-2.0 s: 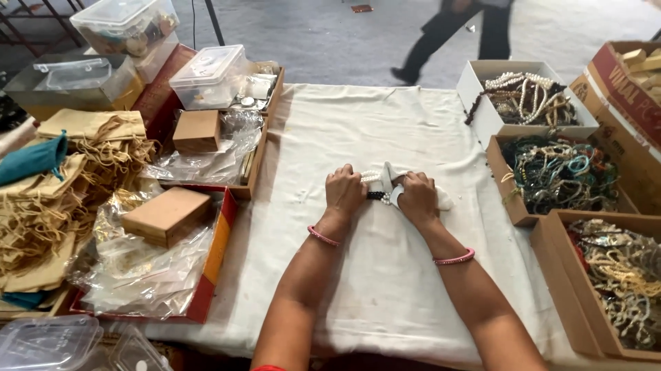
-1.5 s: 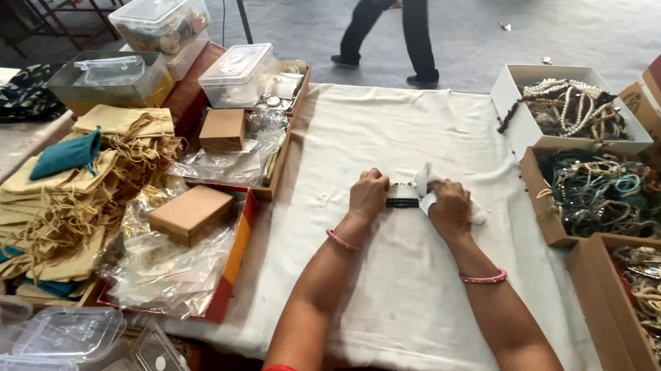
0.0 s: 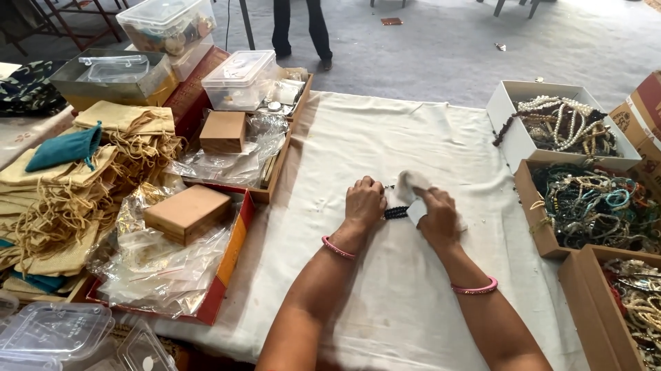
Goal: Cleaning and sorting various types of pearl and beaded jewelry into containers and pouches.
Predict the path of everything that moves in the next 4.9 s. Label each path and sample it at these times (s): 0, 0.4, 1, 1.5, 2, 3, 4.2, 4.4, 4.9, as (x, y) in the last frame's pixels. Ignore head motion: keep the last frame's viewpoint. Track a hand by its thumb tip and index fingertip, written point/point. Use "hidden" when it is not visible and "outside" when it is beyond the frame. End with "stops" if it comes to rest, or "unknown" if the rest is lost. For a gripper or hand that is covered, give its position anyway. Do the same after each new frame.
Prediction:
small white wiping cloth: (414, 194) (410, 196) (402, 200) (415, 199) (412, 199) (411, 198) (403, 200) (413, 196) (404, 204)
right hand: (425, 213)/(413, 192) (419, 216)/(408, 193) (415, 220)/(399, 205) (427, 213)/(415, 200) (423, 213)/(412, 201) (422, 212)/(412, 201) (415, 217)/(405, 200) (423, 210)/(417, 195) (417, 221)/(400, 209)

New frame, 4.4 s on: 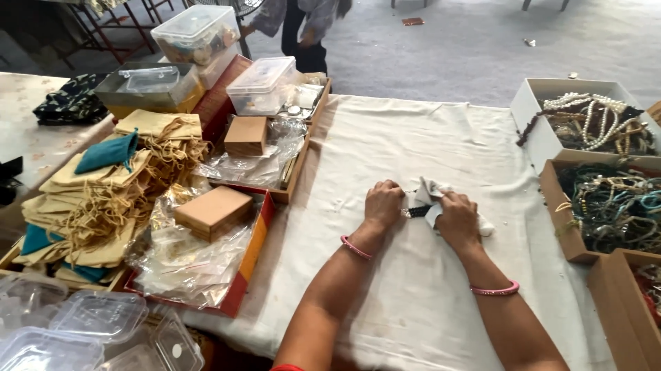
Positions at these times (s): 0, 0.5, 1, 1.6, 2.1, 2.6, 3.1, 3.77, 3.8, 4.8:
small white wiping cloth: (433, 198) (423, 206) (421, 201) (418, 206) (443, 182) (452, 192) (439, 197) (446, 193) (448, 192) (470, 186)
left hand: (399, 196)/(402, 195) (400, 199)/(402, 192) (399, 202)/(398, 199) (399, 199)/(399, 192) (398, 200)/(399, 195) (403, 202)/(401, 198) (401, 198)/(397, 192) (414, 206)/(404, 200) (414, 205)/(404, 199) (397, 190)/(392, 185)
right hand: (443, 212)/(437, 197) (437, 224)/(419, 211) (433, 227)/(410, 199) (429, 229)/(414, 208) (451, 214)/(444, 181) (450, 208)/(451, 190) (445, 219)/(434, 208) (446, 210)/(449, 193) (454, 210)/(454, 192) (464, 205)/(483, 180)

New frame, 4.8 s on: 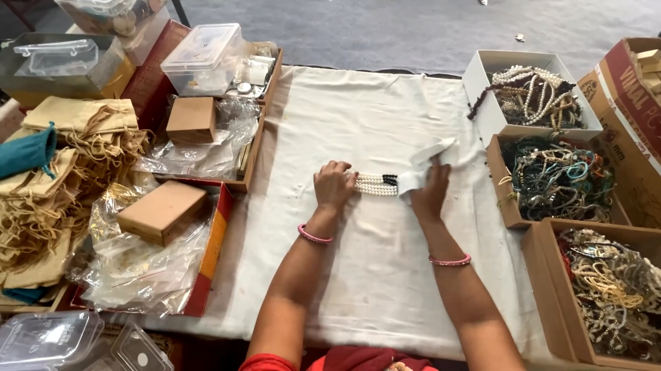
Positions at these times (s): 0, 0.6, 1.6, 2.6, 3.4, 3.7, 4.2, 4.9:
white pearl and black bead bracelet: (376, 184) (375, 183) (369, 180) (363, 188) stops
small white wiping cloth: (424, 163) (414, 161) (382, 171) stops
right hand: (419, 182)/(436, 156) (410, 176)/(417, 164) (395, 192)/(390, 172) (396, 203)/(386, 187) (395, 196)/(387, 182) stops

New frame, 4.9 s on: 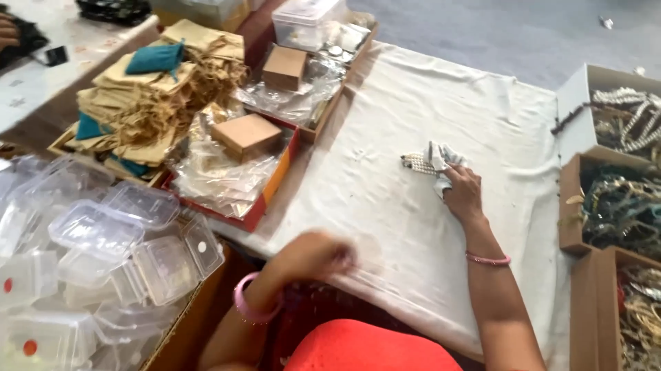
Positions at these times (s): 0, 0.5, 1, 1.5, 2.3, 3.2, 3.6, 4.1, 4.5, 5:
white pearl and black bead bracelet: (419, 164) (425, 166) (424, 168) (429, 163) (433, 169) (412, 167) (406, 167) (418, 168) (415, 163) (421, 164)
small white wiping cloth: (444, 161) (437, 155) (421, 156) (453, 152) (409, 150) (388, 154) (428, 146) (445, 150) (438, 152) (439, 155)
left hand: (349, 267)/(347, 262) (416, 162)/(414, 158) (415, 166)/(400, 157) (410, 165)/(404, 159) (401, 160)/(400, 151) (383, 161)/(378, 159) (383, 167)/(379, 161) (398, 158)/(385, 161) (399, 153)/(388, 157) (405, 162)/(402, 158)
right hand: (448, 185)/(441, 168) (451, 183)/(446, 161) (440, 183)/(433, 159) (448, 181)/(455, 161) (414, 182)/(416, 155) (398, 173)/(394, 158) (436, 160)/(431, 149) (446, 166)/(444, 158) (435, 173)/(435, 164) (444, 167)/(440, 160)

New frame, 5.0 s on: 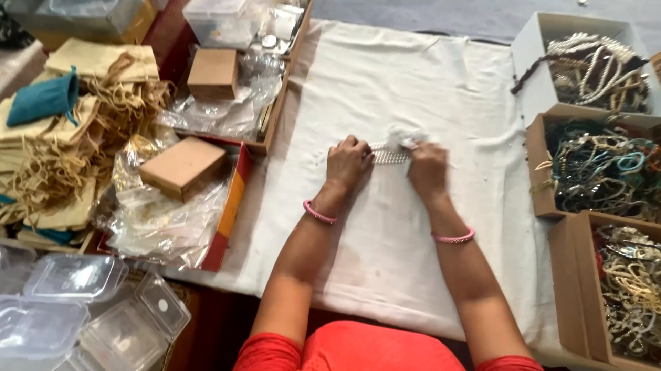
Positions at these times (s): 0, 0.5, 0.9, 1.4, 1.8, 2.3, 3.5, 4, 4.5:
white pearl and black bead bracelet: (389, 155) (383, 158) (391, 155) (412, 133) (395, 150) (385, 160) (377, 158) (389, 156) (380, 156)
small white wiping cloth: (406, 140) (392, 142) (411, 138) (445, 127) (425, 129) (404, 139) (385, 138) (415, 137) (396, 136)
left hand: (372, 154)/(368, 151) (372, 155)/(361, 147) (386, 158)/(370, 151) (422, 107)/(406, 108) (385, 181)/(379, 166) (365, 166)/(364, 159) (368, 163)/(363, 160) (370, 167)/(365, 164) (363, 159)/(358, 147)
right hand: (413, 153)/(408, 146) (405, 158)/(395, 149) (425, 159)/(412, 136) (438, 140)/(448, 120) (421, 148)/(429, 122) (420, 161)/(414, 144) (401, 171)/(397, 139) (420, 163)/(419, 143) (401, 170)/(399, 142)

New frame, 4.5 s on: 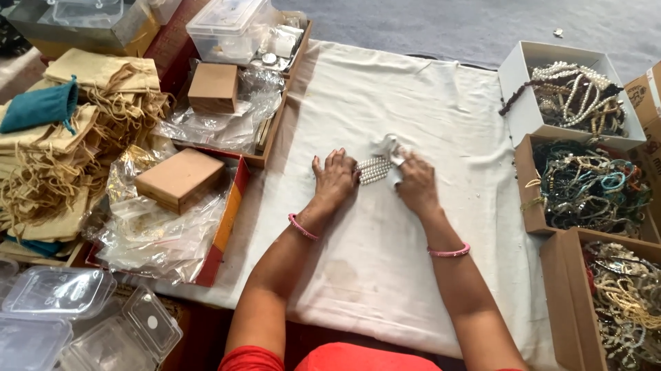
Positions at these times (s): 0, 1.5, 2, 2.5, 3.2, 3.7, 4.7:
white pearl and black bead bracelet: (375, 170) (389, 162) (389, 163) (385, 167) (383, 173) (388, 170) (382, 178)
small white wiping cloth: (390, 151) (424, 141) (423, 147) (414, 151) (377, 160) stops
left hand: (359, 173)/(354, 161) (366, 178)/(359, 151) (365, 181)/(364, 173) (370, 183)/(366, 177) (367, 182)/(364, 175) (373, 185)/(365, 174) (371, 185)/(364, 180)
right hand: (396, 183)/(393, 157) (422, 170)/(424, 147) (420, 168)/(421, 160) (416, 172)/(413, 162) (397, 173)/(386, 161) (391, 175)/(379, 166) (392, 176)/(379, 170)

